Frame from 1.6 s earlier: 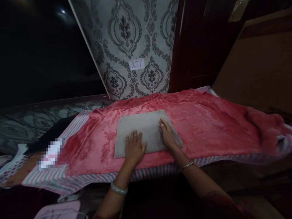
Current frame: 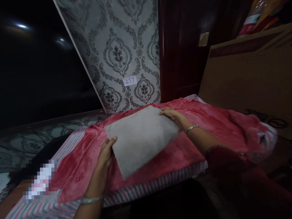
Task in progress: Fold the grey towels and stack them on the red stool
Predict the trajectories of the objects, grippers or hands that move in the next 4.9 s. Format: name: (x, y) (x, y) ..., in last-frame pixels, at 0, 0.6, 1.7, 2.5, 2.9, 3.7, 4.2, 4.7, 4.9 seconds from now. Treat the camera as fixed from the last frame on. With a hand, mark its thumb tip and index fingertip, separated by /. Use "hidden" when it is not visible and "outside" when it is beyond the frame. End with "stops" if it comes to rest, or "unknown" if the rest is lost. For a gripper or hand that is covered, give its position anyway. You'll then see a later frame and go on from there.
folded grey towel: (139, 137) (148, 149) (150, 150) (150, 150) (150, 150) (150, 148) (149, 147) (149, 147) (146, 140)
left hand: (119, 138)/(118, 136) (123, 156)/(118, 150) (141, 156)/(133, 146) (167, 173)/(159, 153) (152, 180)/(152, 163) (129, 140)/(125, 143) (135, 136)/(132, 135) (135, 136)/(133, 134) (129, 132)/(129, 131)
right hand: (157, 114)/(157, 112) (154, 119)/(151, 115) (146, 130)/(144, 127) (158, 137)/(156, 131) (157, 136)/(155, 129) (174, 139)/(175, 136) (167, 140)/(166, 138) (163, 137)/(162, 131) (161, 128)/(159, 124)

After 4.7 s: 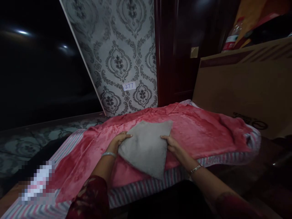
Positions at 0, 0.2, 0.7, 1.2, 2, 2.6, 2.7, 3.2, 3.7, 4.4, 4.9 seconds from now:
folded grey towel: (146, 146) (144, 139) (143, 146) (141, 144) stops
left hand: (134, 137)/(132, 135) (128, 133)/(128, 132) (129, 142)/(129, 144) (125, 140)/(121, 135) (147, 132)/(146, 126) (149, 136)/(150, 129) (152, 139)/(154, 131) (144, 124)/(144, 122) (159, 146)/(164, 140) (140, 163)/(144, 150) (142, 170)/(146, 158)
right hand: (160, 138)/(159, 133) (159, 129)/(157, 126) (157, 136)/(155, 132) (152, 129)/(153, 122) (142, 153)/(137, 145) (145, 167)/(139, 155) (146, 167)/(138, 156) (146, 168)/(139, 154) (147, 170)/(139, 155) (147, 152)/(142, 153) (125, 141)/(121, 137)

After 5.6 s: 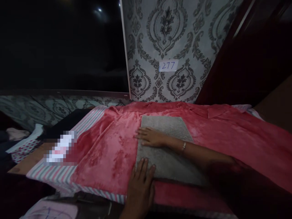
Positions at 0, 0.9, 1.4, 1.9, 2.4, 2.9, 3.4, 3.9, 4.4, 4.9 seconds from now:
left hand: (148, 182)/(154, 167) (169, 189)/(172, 173) (192, 192)/(191, 173) (183, 179)/(189, 174) (184, 136)/(186, 130) (173, 126)/(172, 120) (161, 142)/(164, 134) (160, 139)/(161, 131) (138, 148)/(142, 138) (153, 173)/(158, 156)
right hand: (141, 147)/(135, 139) (164, 150)/(156, 138) (184, 161)/(176, 149) (173, 167)/(164, 155) (173, 172)/(163, 157) (175, 172)/(165, 157) (153, 175)/(143, 163) (167, 157)/(158, 155) (167, 167)/(159, 154) (183, 172)/(176, 158)

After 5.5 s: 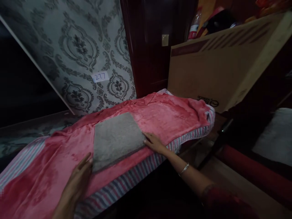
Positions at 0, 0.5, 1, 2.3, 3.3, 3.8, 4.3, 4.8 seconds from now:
folded grey towel: (117, 139) (119, 138) (118, 136) (129, 137) (129, 138) (130, 137) (127, 138) (127, 138)
left hand: (96, 161)/(93, 154) (99, 161)/(101, 155) (100, 159)/(99, 156) (114, 146)/(114, 142) (106, 157)/(108, 150) (102, 155)/(100, 148) (114, 137)/(113, 130) (116, 139)/(114, 132)
right hand: (143, 142)/(141, 134) (144, 137)/(143, 133) (139, 138)/(138, 134) (135, 117)/(135, 116) (141, 118)/(138, 114) (148, 123)/(148, 116) (115, 136)/(112, 131) (150, 126)/(151, 119)

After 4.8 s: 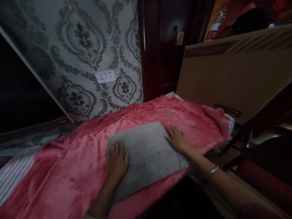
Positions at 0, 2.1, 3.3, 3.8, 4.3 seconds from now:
folded grey towel: (142, 157) (143, 153) (145, 162) (188, 144) outside
left hand: (125, 152)/(122, 142) (138, 176)/(137, 169) unknown
right hand: (165, 136)/(165, 128) (173, 142)/(168, 141) (160, 140)/(154, 134) (238, 178)/(211, 161) unknown

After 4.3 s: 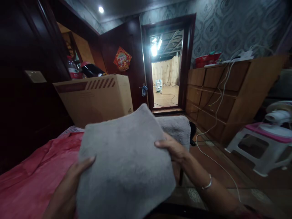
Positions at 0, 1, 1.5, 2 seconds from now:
folded grey towel: (125, 161) (166, 130) (165, 133) (165, 133)
left hand: (97, 156)/(97, 151) (145, 115)/(144, 112) (162, 124)/(158, 113) (156, 132)/(151, 117)
right hand: (156, 146)/(148, 132) (179, 112)/(177, 109) (169, 123)/(166, 113) (169, 123)/(166, 115)

